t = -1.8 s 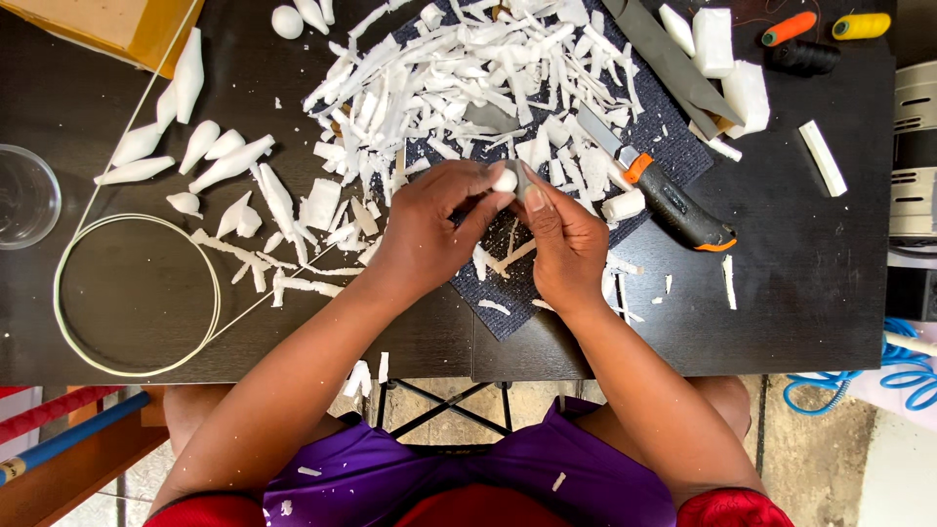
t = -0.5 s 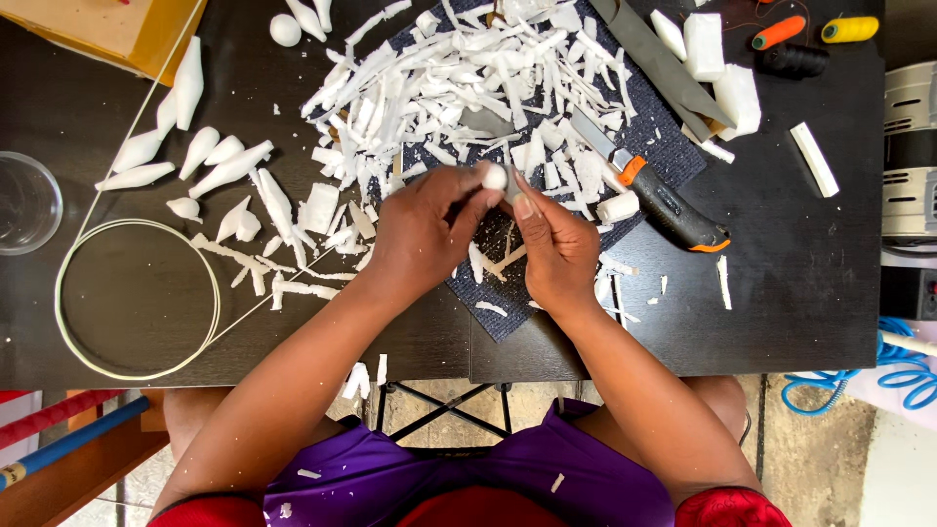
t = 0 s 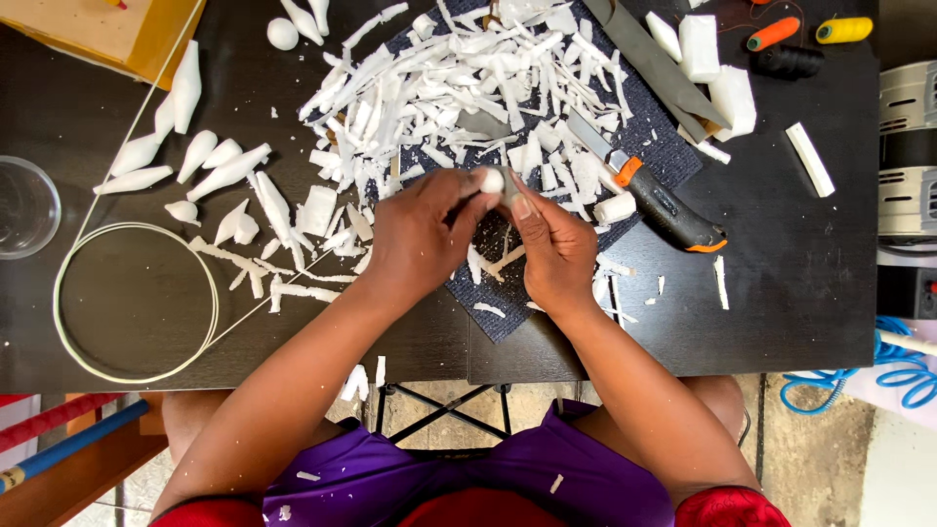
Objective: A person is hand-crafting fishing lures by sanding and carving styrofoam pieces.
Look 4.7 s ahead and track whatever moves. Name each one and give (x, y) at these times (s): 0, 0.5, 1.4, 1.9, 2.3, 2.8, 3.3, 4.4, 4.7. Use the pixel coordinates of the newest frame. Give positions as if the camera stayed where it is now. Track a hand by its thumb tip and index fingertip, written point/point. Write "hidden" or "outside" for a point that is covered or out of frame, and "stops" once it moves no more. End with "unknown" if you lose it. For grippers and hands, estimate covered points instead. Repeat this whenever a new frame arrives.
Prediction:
left hand: (485, 192)/(478, 184) (485, 183)/(483, 161) (487, 184)/(481, 180) (491, 188)/(482, 186) (501, 207)/(500, 209) (498, 204)/(495, 207) (489, 182)/(485, 171) (498, 193)/(497, 171) (492, 197)/(486, 161)

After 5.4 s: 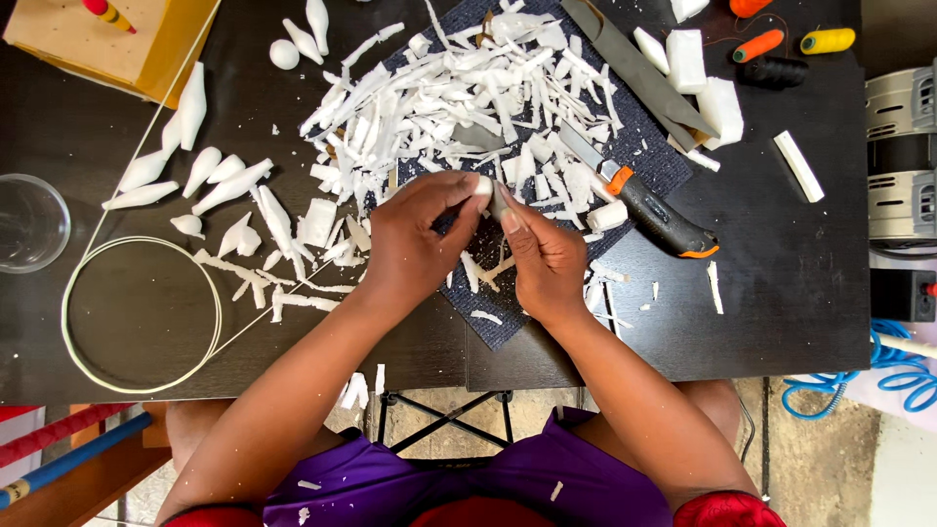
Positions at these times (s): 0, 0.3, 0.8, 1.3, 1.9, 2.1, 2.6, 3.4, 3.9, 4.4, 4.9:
small white teardrop-shaped styrofoam piece: (482, 186) (489, 190) (483, 184) (491, 196) (493, 199) (496, 207) (486, 188) (480, 187) (495, 205) (489, 197) (487, 189)
left hand: (484, 198)/(479, 182) (482, 198)/(485, 179) (480, 197)/(475, 180) (488, 206)/(485, 195) (489, 213)/(489, 198) (496, 224)/(492, 207) (485, 202)/(478, 179) (484, 200)/(474, 181) (501, 215)/(492, 191) (491, 212)/(487, 184) (482, 210)/(483, 186)

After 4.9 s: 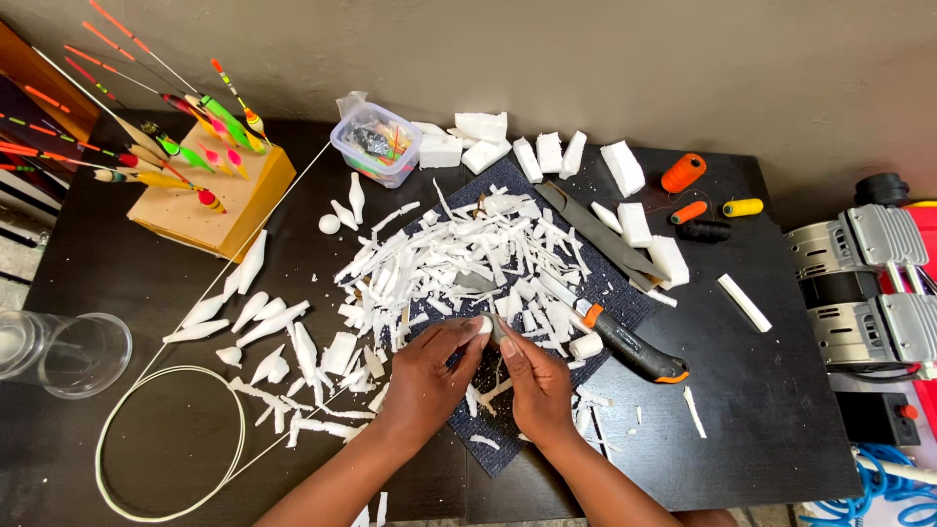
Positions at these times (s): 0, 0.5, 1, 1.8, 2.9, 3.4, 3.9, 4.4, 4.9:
left hand: (480, 342)/(480, 322) (486, 347)/(485, 326) (488, 356)/(490, 337) (484, 346)/(478, 321) (480, 338)/(477, 318) (491, 351)/(484, 335) (483, 349)/(487, 330) (482, 339)/(481, 317) (472, 333)/(470, 300)
right hand: (505, 349)/(497, 319) (504, 353)/(497, 325) (506, 350)/(497, 323) (503, 352)/(495, 325) (500, 353)/(489, 328) (505, 346)/(495, 320) (504, 355)/(497, 329) (512, 345)/(503, 324) (521, 337)/(506, 317)

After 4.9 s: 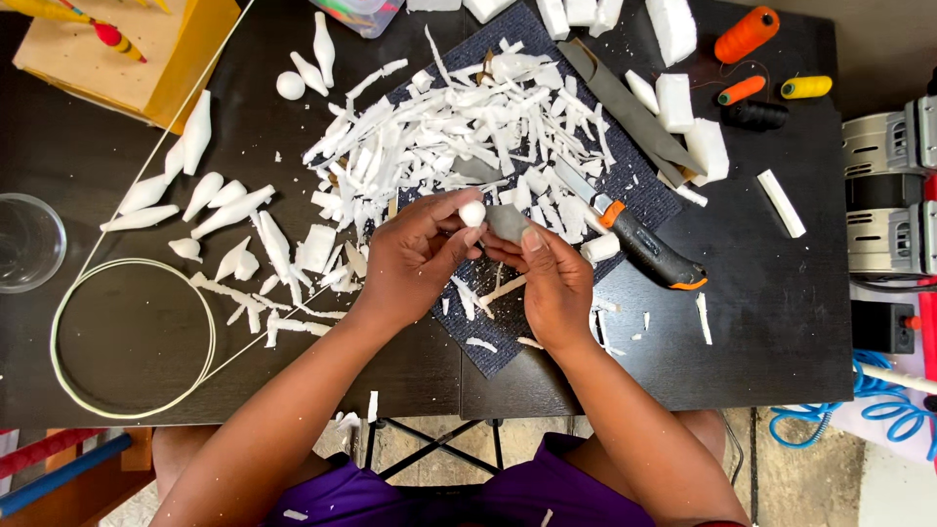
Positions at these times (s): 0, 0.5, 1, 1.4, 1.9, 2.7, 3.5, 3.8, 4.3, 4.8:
small white teardrop-shaped styrofoam piece: (471, 214) (478, 221) (466, 223) (464, 213) (487, 236) (513, 230) (503, 236) (518, 227) (497, 248) (427, 365)
small gray sandpaper piece: (507, 222) (512, 219) (510, 217) (504, 221) (508, 235) hidden hidden hidden (472, 240) (477, 241)
left hand: (472, 230)/(471, 191) (483, 242)/(475, 195) (481, 236)/(472, 195) (472, 233)/(467, 183) (481, 251)/(472, 183) (493, 251)/(494, 238) (489, 251)/(488, 242) (473, 237)/(480, 219) (307, 169)/(317, 148) (319, 106)/(331, 60)
right hand: (528, 236)/(512, 212) (533, 236)/(517, 206) (526, 246)/(516, 215) (512, 249)/(514, 217) (490, 253)/(502, 213) (533, 226)/(528, 207) (507, 249)/(512, 213) (515, 243)/(529, 204) (492, 263)/(494, 231) (410, 418)/(392, 366)

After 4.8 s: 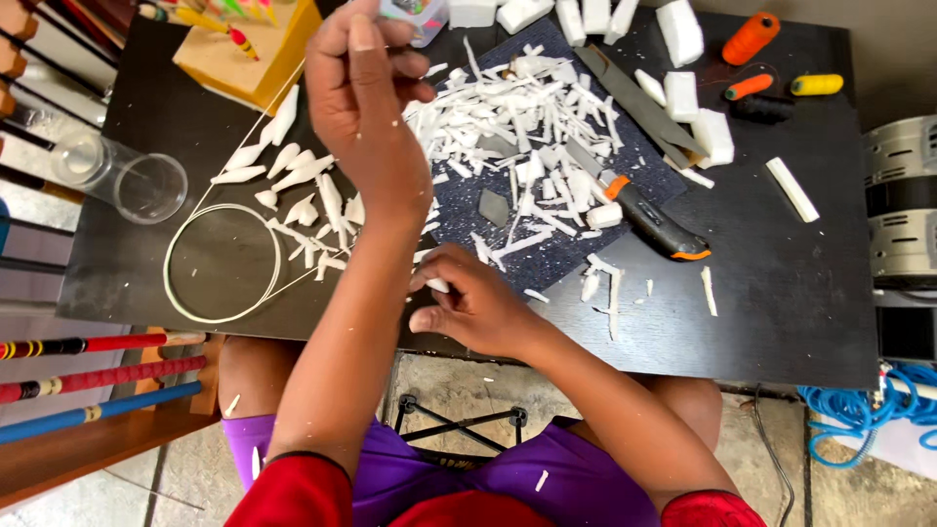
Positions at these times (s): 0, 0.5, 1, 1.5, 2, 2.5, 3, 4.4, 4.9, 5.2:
left hand: (362, 39)/(371, 14) (356, 202)/(363, 196) (346, 465)/(348, 433) (276, 493)/(290, 466) (273, 519)/(268, 510) (351, 318)/(347, 320) (457, 251)/(449, 243) (484, 228)/(483, 214) (535, 281)/(526, 274) (509, 219)/(507, 211)
right hand: (418, 317)/(411, 290) (525, 224)/(537, 180) (534, 235)/(532, 209) (547, 229)/(545, 202) (551, 225)/(549, 199) (548, 221)/(546, 200) (573, 216)/(566, 199) (548, 177)/(570, 129) (597, 222)/(598, 209) (610, 246)/(608, 232)

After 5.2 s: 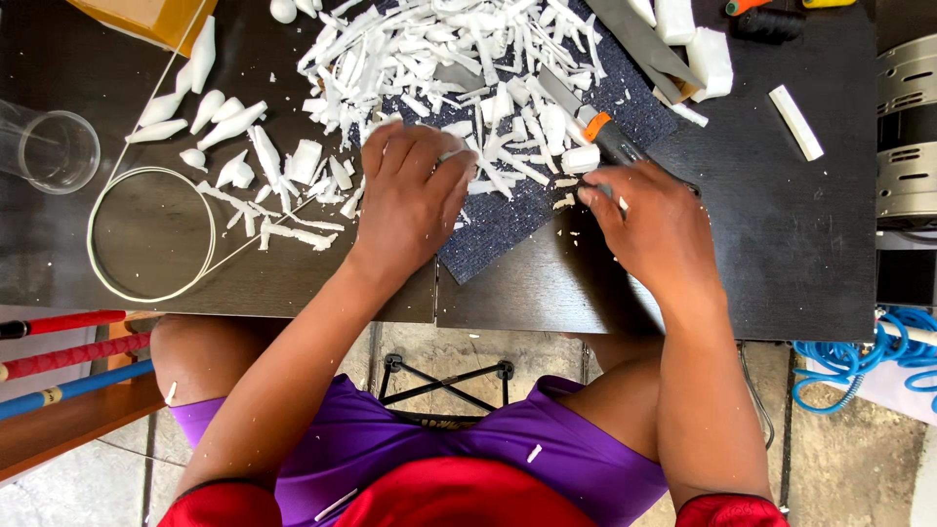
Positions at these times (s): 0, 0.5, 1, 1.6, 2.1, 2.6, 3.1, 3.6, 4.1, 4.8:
pile of white styrofoam shavings: (448, 63) (448, 63) (448, 63) (448, 63) (448, 63) (440, 53) (452, 52) (464, 23) (463, 11) (440, 63)
dark blue textured mat: (498, 105) (498, 105) (498, 105) (498, 105) (498, 105) (498, 105) (498, 105) (501, 98) (499, 92) (503, 130)
left hand: (473, 166)/(470, 157) (540, 491)/(538, 437) (515, 423)/(534, 413) (379, 141)/(368, 113) (462, 168)/(460, 140) (461, 179)/(472, 150) (529, 188)/(542, 96) (514, 62)/(509, 20) (496, 183)/(495, 159) (491, 272)/(492, 247)
right hand: (590, 195)/(588, 178) (558, 204)/(572, 182) (565, 191)/(578, 189) (566, 186)/(576, 190) (503, 122)/(496, 112) (589, 125)/(592, 82) (554, 175)/(614, 107) (565, 131)/(622, 118) (560, 135)/(629, 119) (550, 126)/(621, 108)

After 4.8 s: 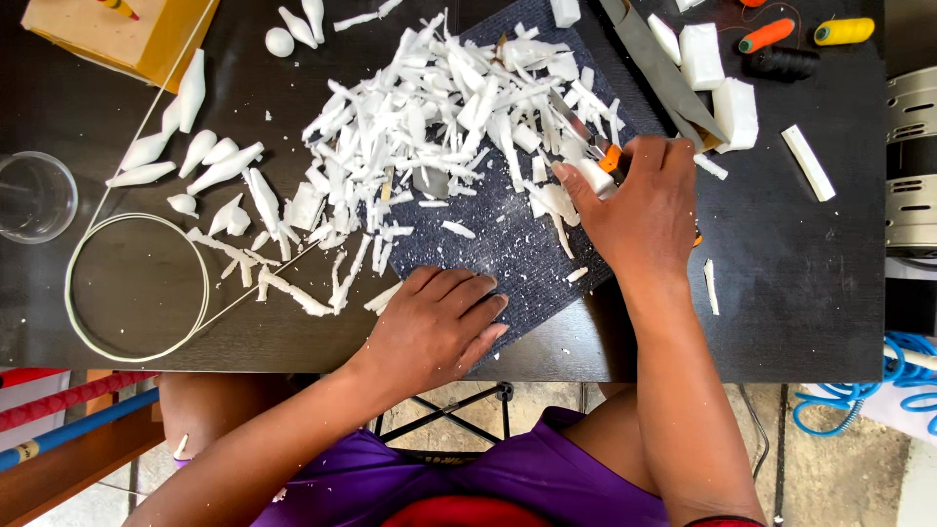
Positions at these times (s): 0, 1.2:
pile of white styrofoam shavings: (447, 117) (454, 89)
dark blue textured mat: (512, 181) (481, 170)
left hand: (502, 327)/(502, 300) (459, 159)/(467, 86)
right hand: (558, 170)/(631, 153) (505, 217)/(538, 162)

